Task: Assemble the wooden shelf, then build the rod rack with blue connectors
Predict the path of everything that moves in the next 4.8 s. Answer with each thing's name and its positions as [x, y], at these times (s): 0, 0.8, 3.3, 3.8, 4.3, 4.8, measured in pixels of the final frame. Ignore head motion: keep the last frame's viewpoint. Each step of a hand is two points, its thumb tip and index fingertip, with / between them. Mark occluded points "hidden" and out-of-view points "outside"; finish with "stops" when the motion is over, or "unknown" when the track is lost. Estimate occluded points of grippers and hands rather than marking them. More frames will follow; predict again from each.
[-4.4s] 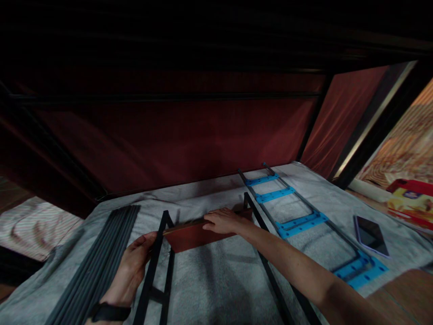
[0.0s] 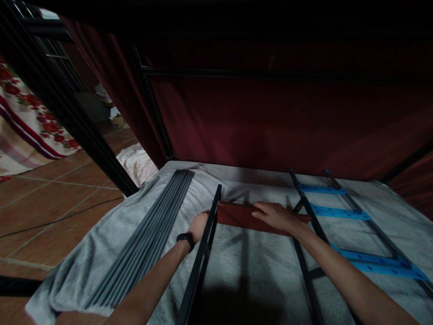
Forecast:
left hand: [213, 221]/[210, 220] [212, 221]/[218, 222] [212, 222]/[216, 224] [212, 224]/[218, 225] [212, 222]/[218, 221] [213, 222]/[216, 224]

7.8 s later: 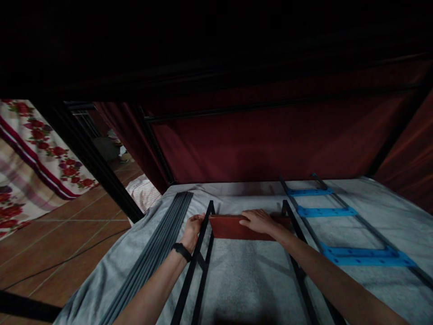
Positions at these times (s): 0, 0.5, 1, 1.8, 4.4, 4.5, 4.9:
reddish-brown wooden board: [248, 227] [248, 227] [247, 227] [246, 227] [257, 223] stops
black metal side frame: [200, 262] [202, 260] [201, 260] [200, 261] [223, 206] stops
black metal side frame: [302, 271] [302, 271] [302, 271] [302, 271] [306, 265] [307, 266] [313, 271]
left hand: [207, 214]/[204, 219] [207, 216]/[206, 218] [206, 217]/[205, 217] [206, 216]/[206, 216] [291, 223]/[298, 219] [291, 221]/[297, 217] [294, 222]/[299, 217]
right hand: [241, 222]/[243, 222] [242, 222]/[242, 221] [242, 222]/[242, 220] [252, 227]/[243, 215] [287, 227]/[286, 227] [290, 227]/[287, 231] [293, 229]/[293, 237]

